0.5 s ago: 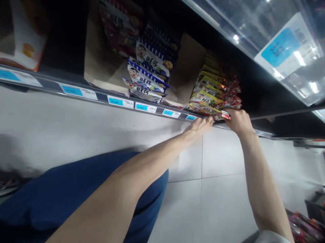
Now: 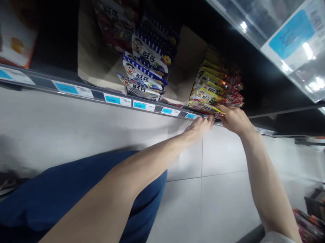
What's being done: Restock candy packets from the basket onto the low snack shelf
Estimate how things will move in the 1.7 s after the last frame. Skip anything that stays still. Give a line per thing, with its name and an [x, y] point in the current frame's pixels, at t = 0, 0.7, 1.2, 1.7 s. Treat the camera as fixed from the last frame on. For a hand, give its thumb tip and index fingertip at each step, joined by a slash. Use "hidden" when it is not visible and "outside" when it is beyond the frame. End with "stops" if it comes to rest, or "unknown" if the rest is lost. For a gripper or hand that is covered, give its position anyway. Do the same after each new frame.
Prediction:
red and white candy packet: [218, 116] [221, 114] [220, 115] [174, 192]
left hand: [205, 123]/[211, 118] [206, 121]/[212, 118] [204, 124]/[212, 118] [169, 178]/[178, 166]
right hand: [223, 116]/[214, 108] [222, 112]/[219, 108] [222, 114]/[220, 110] [216, 172]/[209, 157]

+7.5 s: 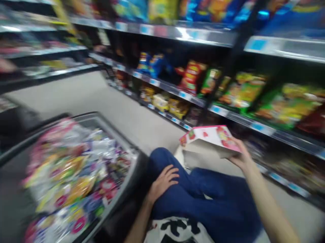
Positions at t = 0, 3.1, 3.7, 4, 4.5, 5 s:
pink and white cardboard display box: [208, 146] [223, 138] [221, 132] stops
left hand: [167, 177]/[174, 167] [203, 135]/[204, 133] [205, 136]/[208, 134] [204, 136]/[207, 135] [207, 139]/[213, 136] [207, 140]/[213, 136]
right hand: [229, 139]/[224, 142] [230, 149]/[229, 148] [218, 144]/[215, 142] [218, 140]/[215, 139] [229, 144]/[227, 141] [230, 146]/[226, 146]

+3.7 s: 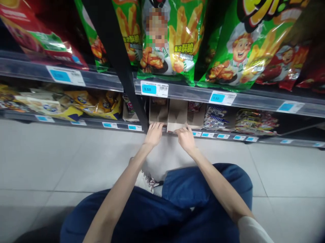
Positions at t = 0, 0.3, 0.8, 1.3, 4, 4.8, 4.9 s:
left hand: [161, 129]/[164, 124] [160, 129]/[163, 126] [165, 133]/[171, 124] [165, 133]/[171, 124] unknown
right hand: [180, 133]/[175, 132] [178, 127]/[175, 127] [192, 126]/[188, 122] [193, 129]/[190, 129] unknown

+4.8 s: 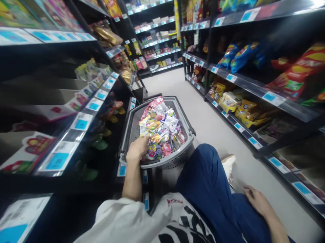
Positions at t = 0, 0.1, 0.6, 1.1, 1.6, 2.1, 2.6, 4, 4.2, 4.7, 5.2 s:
pink peach gummy candy packet: [156, 105] [156, 105] [156, 105] [157, 106] [162, 107] [287, 176] outside [258, 158] [251, 150] [253, 151] [267, 170]
left hand: [146, 146]/[151, 140] [144, 143]/[148, 137] [150, 119]/[150, 112] [155, 115]/[158, 112] [160, 107]/[162, 108] [276, 153]/[273, 160] [318, 179]/[324, 167] [268, 152]/[263, 159] [256, 140]/[264, 153] [258, 143]/[263, 156] [262, 158]/[260, 161]
right hand: [244, 190]/[242, 189] [244, 190]/[243, 189] [244, 190]/[243, 189] [243, 191]/[242, 191] [244, 187]/[241, 185] [261, 199]/[269, 177] [311, 198]/[293, 185] [257, 180]/[259, 178] [254, 179]/[254, 177] [251, 179]/[251, 177] [280, 182]/[264, 175]

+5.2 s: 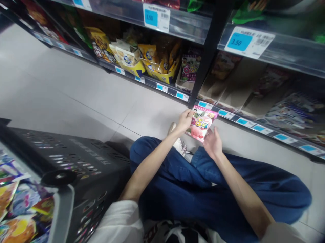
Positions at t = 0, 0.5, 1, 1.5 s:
pink peach gummy candy packet: [201, 124] [203, 124] [206, 127] [240, 143]
left hand: [193, 111]/[193, 116] [196, 114]/[195, 119] [204, 123]/[198, 124] [226, 147]/[226, 144]
right hand: [213, 126]/[202, 126] [206, 129]/[203, 127] unknown

